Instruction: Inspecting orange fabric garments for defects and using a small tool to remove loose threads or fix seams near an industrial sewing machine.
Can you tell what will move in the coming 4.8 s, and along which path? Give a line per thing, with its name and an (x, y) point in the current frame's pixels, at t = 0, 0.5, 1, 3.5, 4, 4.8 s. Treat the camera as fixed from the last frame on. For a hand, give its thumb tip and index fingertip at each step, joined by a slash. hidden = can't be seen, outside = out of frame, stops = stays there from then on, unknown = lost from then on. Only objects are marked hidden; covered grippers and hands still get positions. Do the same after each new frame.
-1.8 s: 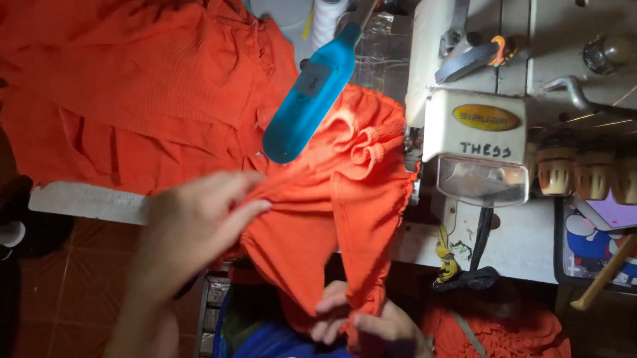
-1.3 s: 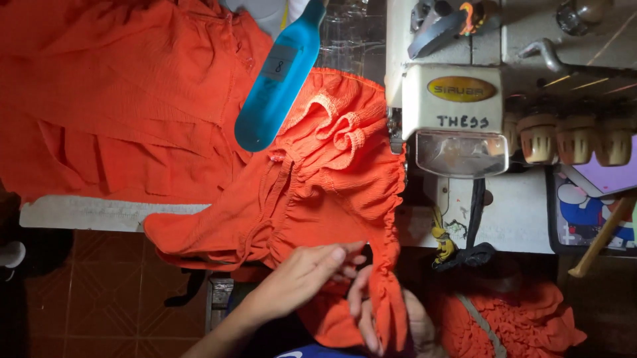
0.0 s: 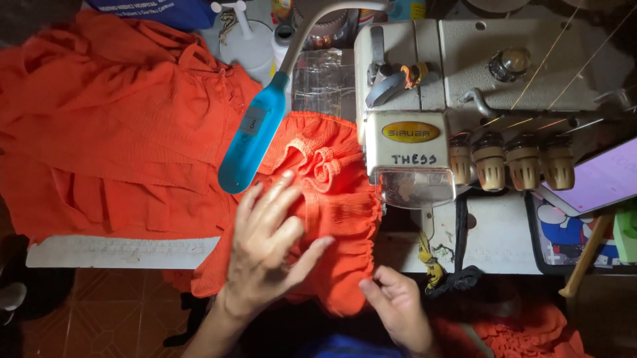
orange ruffled garment: (314, 209) (303, 210) (300, 205) (317, 214) (307, 207) (304, 201)
left hand: (327, 237)/(300, 238) (360, 224)/(371, 215) (366, 200)/(371, 194) (324, 246)/(308, 243) (372, 221)/(380, 212) (353, 197)/(381, 187)
right hand: (362, 281)/(361, 288) (380, 283)/(381, 304) (376, 259)/(378, 285) (363, 273)/(350, 255) unknown

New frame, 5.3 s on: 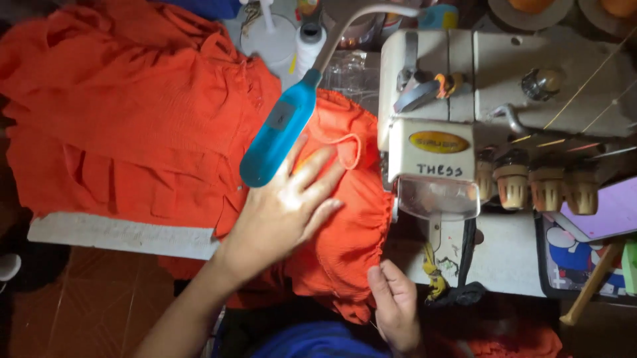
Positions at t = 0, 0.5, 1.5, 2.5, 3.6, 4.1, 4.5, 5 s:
orange ruffled garment: (323, 204) (317, 208) (327, 212) (333, 225) (331, 235) (320, 214) (316, 212) (313, 201)
left hand: (342, 202)/(343, 167) (343, 311)/(326, 286) (285, 233)/(286, 235) (319, 227)/(323, 225) (349, 225)/(376, 196) (380, 272)/(382, 244) (380, 239)/(381, 241) (375, 239)/(387, 215)
right hand: (372, 268)/(367, 286) (361, 304)/(389, 291) (360, 324)/(354, 309) (352, 342)/(353, 344) (352, 349)/(344, 341) (345, 343)/(334, 323) (346, 340)/(338, 326) (352, 319)/(349, 309)

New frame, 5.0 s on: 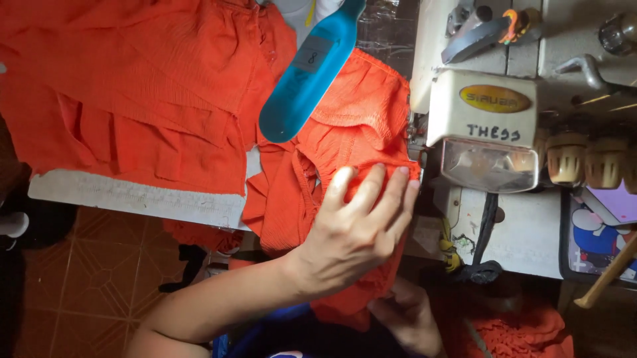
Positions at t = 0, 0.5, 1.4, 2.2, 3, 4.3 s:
orange ruffled garment: (328, 164) (325, 160) (337, 163) (331, 159) (351, 161) (345, 159)
left hand: (399, 205)/(414, 181) (398, 187)/(427, 161) (404, 197)/(403, 190) (411, 209)/(419, 176) (372, 203)/(359, 185) (394, 181)/(421, 165)
right hand: (363, 288)/(360, 278) (375, 289)/(366, 274) (371, 290)/(364, 290) (384, 277)/(373, 273) (370, 278)/(367, 274) (408, 257)/(396, 253)

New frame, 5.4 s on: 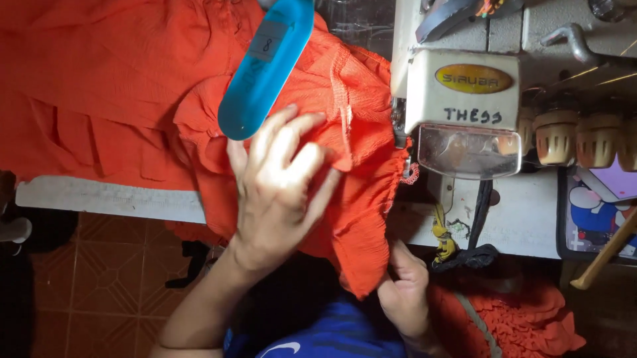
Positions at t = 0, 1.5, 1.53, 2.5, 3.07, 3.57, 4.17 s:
orange ruffled garment: (323, 164) (329, 159) (329, 160) (314, 142) (306, 152) (304, 152) (279, 157)
green thread snips: hidden hidden hidden outside hidden hidden (391, 177)
left hand: (339, 163)/(318, 157) (363, 110)/(366, 101) (364, 106)/(364, 98) (355, 111)/(346, 17) (325, 140)/(290, 36) (300, 146)/(296, 142) (286, 166)/(297, 157)
right hand: (369, 259)/(365, 252) (395, 222)/(389, 234) (395, 220)/(388, 230) outside outside unknown

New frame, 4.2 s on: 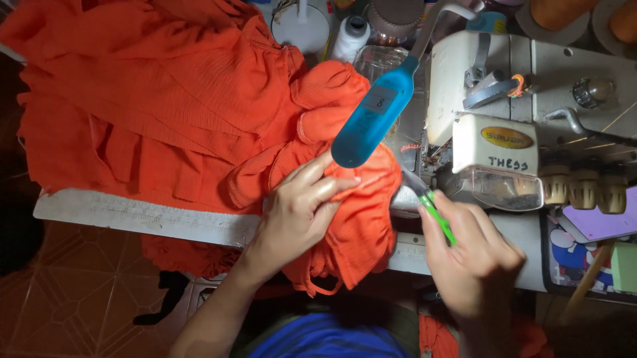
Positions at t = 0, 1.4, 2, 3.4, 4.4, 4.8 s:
orange ruffled garment: (323, 184) (303, 192) stops
green thread snips: (430, 206) (521, 254) hidden (518, 242) stops
metal tweezers: hidden hidden hidden (533, 299) (488, 232) (486, 231)
left hand: (340, 192)/(353, 184) (406, 210)/(415, 156) (401, 213)/(390, 146) (395, 212)/(380, 149) (398, 215)/(383, 151) (400, 215)/(383, 149)
right hand: (426, 199)/(435, 199) (501, 264)/(516, 247) (526, 204)/(535, 213) (510, 266)/(527, 271) (467, 193)/(480, 203) (462, 191)/(475, 200)

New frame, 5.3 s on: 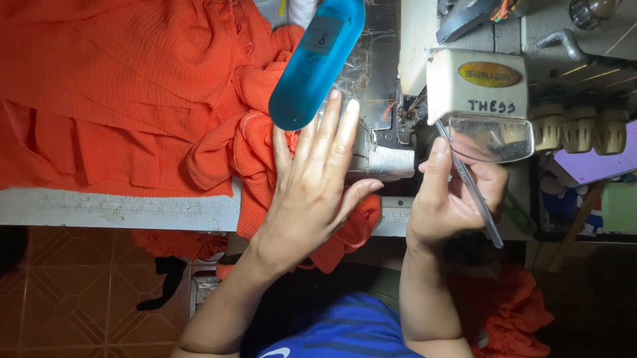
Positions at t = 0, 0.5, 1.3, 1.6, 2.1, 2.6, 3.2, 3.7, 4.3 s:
metal tweezers: (471, 185) (504, 185) (519, 235) (509, 237) hidden hidden hidden hidden hidden
yellow-orange sewing thread: hidden hidden (419, 167) (430, 199) (417, 170) (418, 166) (423, 176) (421, 167) (414, 169)
left hand: (384, 184)/(353, 108) (421, 116)/(419, 68) (415, 230)/(395, 148) (412, 307)/(441, 302) (411, 273)/(446, 278) (410, 266)/(453, 275) (424, 286)/(462, 291) (420, 276)/(460, 286) (409, 271)/(434, 245)
right hand: (445, 143)/(458, 151) (460, 142)/(475, 149) (503, 220)/(506, 207) (487, 223)/(506, 222) (605, 165)/(603, 143) (608, 152)/(604, 144) (600, 140)/(583, 148) (588, 126)/(587, 133) (621, 156)/(615, 134)

